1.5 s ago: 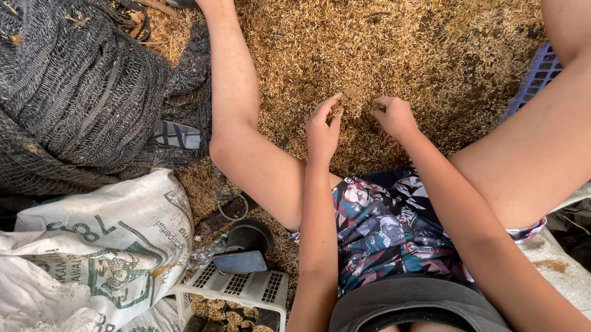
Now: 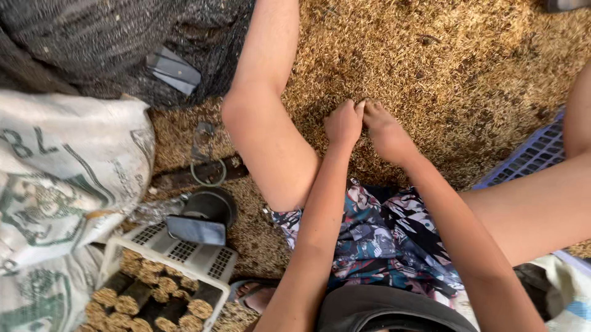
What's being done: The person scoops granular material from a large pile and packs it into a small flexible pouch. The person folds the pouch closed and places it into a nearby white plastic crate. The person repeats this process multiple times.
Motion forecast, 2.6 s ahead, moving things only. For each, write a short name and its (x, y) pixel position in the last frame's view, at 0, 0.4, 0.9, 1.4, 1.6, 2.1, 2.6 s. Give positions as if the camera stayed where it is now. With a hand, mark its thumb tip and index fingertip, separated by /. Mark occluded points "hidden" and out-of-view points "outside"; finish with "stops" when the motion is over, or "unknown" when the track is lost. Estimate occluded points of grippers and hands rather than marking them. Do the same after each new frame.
left hand: (363, 103)/(354, 111) (363, 117)/(358, 122) (363, 122)/(357, 129) (367, 104)/(366, 96) (365, 100)/(364, 96) (373, 95)/(372, 87) (359, 99)/(356, 97)
right hand: (374, 129)/(361, 106) (370, 124)/(375, 118) (372, 127)/(374, 123) (372, 127)/(376, 100) (375, 131)/(372, 104) (410, 117)/(419, 98) (408, 124)/(409, 120)

